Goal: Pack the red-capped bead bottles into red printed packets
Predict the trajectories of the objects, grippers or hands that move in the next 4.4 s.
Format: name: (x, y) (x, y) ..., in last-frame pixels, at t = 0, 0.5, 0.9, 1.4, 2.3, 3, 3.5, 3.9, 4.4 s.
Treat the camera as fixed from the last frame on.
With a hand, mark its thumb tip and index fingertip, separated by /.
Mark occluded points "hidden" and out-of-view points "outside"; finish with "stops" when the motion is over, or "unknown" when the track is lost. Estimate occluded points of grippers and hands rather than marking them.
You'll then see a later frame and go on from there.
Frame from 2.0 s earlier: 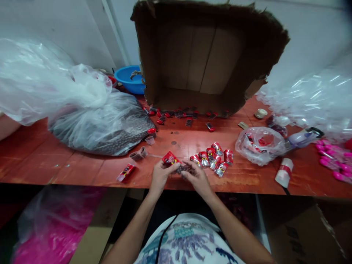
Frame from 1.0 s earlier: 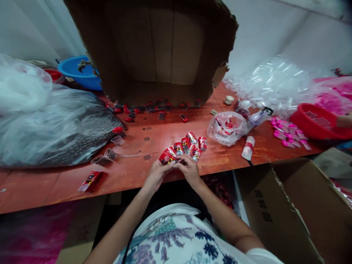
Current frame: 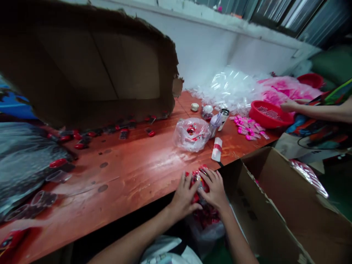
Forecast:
bunch of red-capped bead bottles: (71, 138) (71, 138) (71, 138) (76, 140) (76, 144) (97, 145) (105, 138) stops
red-capped bead bottle: hidden hidden hidden hidden hidden (49, 140) (57, 140) (60, 144) (80, 148)
left hand: (201, 210)/(199, 181) (165, 195)/(169, 181) (103, 201)/(101, 190) (105, 201)/(103, 188) (103, 200)/(101, 187) stops
right hand: (199, 189)/(199, 173) (194, 187)/(194, 179) (120, 168)/(116, 162) (42, 145)/(34, 142) (59, 150)/(49, 147) (88, 154)/(86, 150) (67, 151)/(66, 145) (68, 147)/(68, 142) (85, 151)/(80, 146)

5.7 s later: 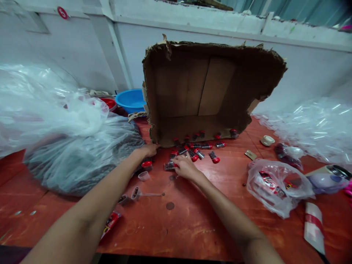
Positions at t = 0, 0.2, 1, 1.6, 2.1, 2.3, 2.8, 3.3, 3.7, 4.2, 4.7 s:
large torn cardboard box: (208, 93) (206, 89) (207, 113) stops
bunch of red-capped bead bottles: (187, 153) (179, 160) (181, 163) stops
red-capped bead bottle: hidden (185, 159) (181, 148) (164, 213) (171, 247) (193, 220) (195, 229) (195, 223) stops
stack of red printed packets: (111, 223) (111, 223) (111, 223) (111, 223) (111, 223) (113, 225) (126, 222) (144, 238) (153, 244) (147, 245) (152, 257)
left hand: (154, 151)/(162, 147) (155, 149)/(161, 145) (168, 167)/(172, 156) (150, 246)/(164, 218) outside/(162, 261) (104, 263)/(110, 247) (121, 242)/(119, 235) outside/(146, 242) (146, 261)/(150, 245) (144, 252)/(145, 242) (143, 255)/(150, 254)
right hand: (175, 167)/(169, 161) (185, 150)/(182, 145) (180, 160)/(188, 144) outside/(171, 194) outside/(166, 247) (184, 245)/(191, 218) (182, 241)/(183, 216) (147, 250)/(141, 239) (154, 243)/(149, 246) (151, 255)/(146, 253) (154, 263)/(148, 260)

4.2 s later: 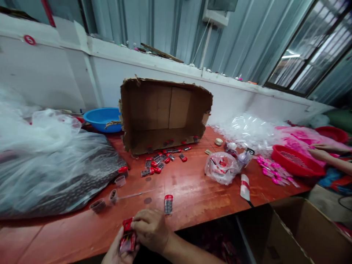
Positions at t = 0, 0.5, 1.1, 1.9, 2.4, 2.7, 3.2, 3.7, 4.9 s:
red-capped bead bottle: (168, 204) (168, 204) (168, 204) (168, 204) (168, 204) (168, 204) (168, 208) (159, 224) (157, 235)
stack of red printed packets: (128, 235) (136, 237) (135, 256) (98, 220) stops
small bunch of red printed packets: hidden hidden hidden (140, 245) (141, 234) (141, 235) (132, 225) (129, 226) (130, 223)
red printed packet: hidden hidden hidden hidden (148, 230) (150, 235) (142, 225) stops
left hand: (127, 232)/(128, 225) (127, 232)/(133, 231) (125, 244)/(136, 250) (137, 243)/(138, 221) (155, 235)/(154, 226) (154, 234)/(153, 228) (145, 223)/(141, 223) (145, 219)/(141, 218) (147, 216)/(143, 216)
right hand: (134, 229)/(129, 230) (137, 234)/(132, 234) (140, 239)/(134, 244) (139, 237)/(137, 230) (154, 223)/(158, 226) (156, 220)/(156, 228) (167, 214)/(167, 199) (157, 232)/(156, 215) (156, 246)/(149, 228)

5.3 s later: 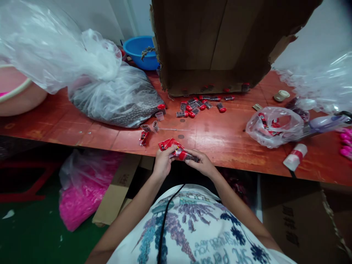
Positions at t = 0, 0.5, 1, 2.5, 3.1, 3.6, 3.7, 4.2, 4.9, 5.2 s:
red-capped bead bottle: (189, 156) (189, 155) (189, 153) (187, 156) (186, 155) (187, 154) (187, 154) (186, 153) (183, 151) (182, 148)
left hand: (177, 146)/(175, 145) (177, 145)/(174, 145) (176, 144)/(174, 144) (180, 148)/(175, 147) (182, 153)/(177, 149) (179, 150)/(174, 150) (179, 150)/(175, 149) (181, 153)/(177, 150) (182, 151)/(178, 148) (184, 151)/(180, 144)
right hand: (187, 162)/(182, 150) (186, 160)/(184, 150) (186, 157)/(186, 147) (184, 162)/(183, 154) (185, 158)/(185, 151) (185, 158)/(186, 152) (185, 158)/(186, 152) (186, 157)/(187, 152) (187, 156)/(187, 144) (189, 156)/(189, 144)

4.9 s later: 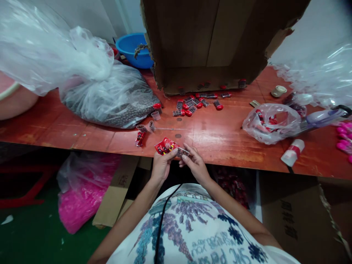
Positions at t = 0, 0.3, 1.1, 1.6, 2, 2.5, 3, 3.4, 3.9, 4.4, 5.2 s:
red-capped bead bottle: (179, 151) (178, 148) (207, 145) (210, 142) stops
red-capped bead bottle: (178, 113) (178, 113) (178, 113) (178, 113) (178, 113) (176, 114) (179, 131) (181, 139) (184, 144) stops
small bunch of red printed packets: (161, 147) (165, 148) (172, 150) (162, 140) (158, 137) (155, 136) (153, 137) (158, 138) (155, 137) (159, 138) (159, 139)
red printed packet: (170, 147) (174, 147) (207, 145) (210, 142) stops
red printed packet: hidden hidden hidden (174, 139) (170, 137) (166, 137) (163, 139) (169, 138) (168, 138) (170, 140) (172, 141)
left hand: (178, 151)/(174, 148) (180, 151)/(176, 145) (178, 147)/(179, 144) (175, 140)/(172, 137) (170, 136)/(169, 133) (165, 135)/(164, 134) (161, 134)/(160, 133) (167, 135)/(166, 134) (169, 135)/(166, 135) (171, 138)/(170, 137) (172, 139)/(170, 138)
right hand: (184, 156)/(183, 144) (185, 156)/(185, 144) (213, 146)/(212, 141) (181, 143)/(175, 135) (176, 133)/(173, 127) (174, 117)/(172, 112) (180, 135)/(174, 130) (182, 146)/(179, 133) (185, 150)/(182, 137) stops

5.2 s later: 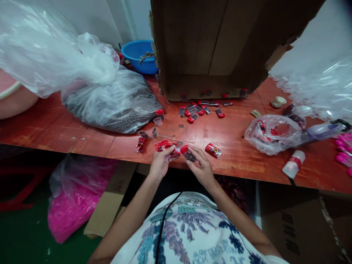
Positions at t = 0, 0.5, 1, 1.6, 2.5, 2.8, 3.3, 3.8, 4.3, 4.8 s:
red-capped bead bottle: (188, 154) (187, 156) (187, 157) (186, 162) stops
small bunch of red printed packets: (162, 147) (163, 147) (158, 151) (159, 151) (159, 151) (163, 153) (164, 154) (164, 155) (167, 155) (164, 156)
red printed packet: (174, 149) (176, 150) (169, 155) (174, 158) (175, 158) (173, 151) (175, 151) (174, 152) stops
left hand: (175, 147)/(172, 146) (177, 149)/(174, 147) (167, 149)/(166, 150) (171, 150)/(169, 152) (174, 152)/(171, 152) (180, 157)/(176, 153) (181, 159)/(177, 153) (183, 161)/(175, 150) (185, 161)/(179, 156) (181, 161)/(177, 157)
right hand: (190, 161)/(187, 147) (189, 163)/(186, 150) (187, 165)/(187, 149) (184, 167)/(182, 155) (187, 166)/(184, 156) (184, 165)/(186, 153) (185, 165)/(184, 157) (184, 167)/(184, 160) (185, 164)/(186, 155) (184, 166)/(187, 160)

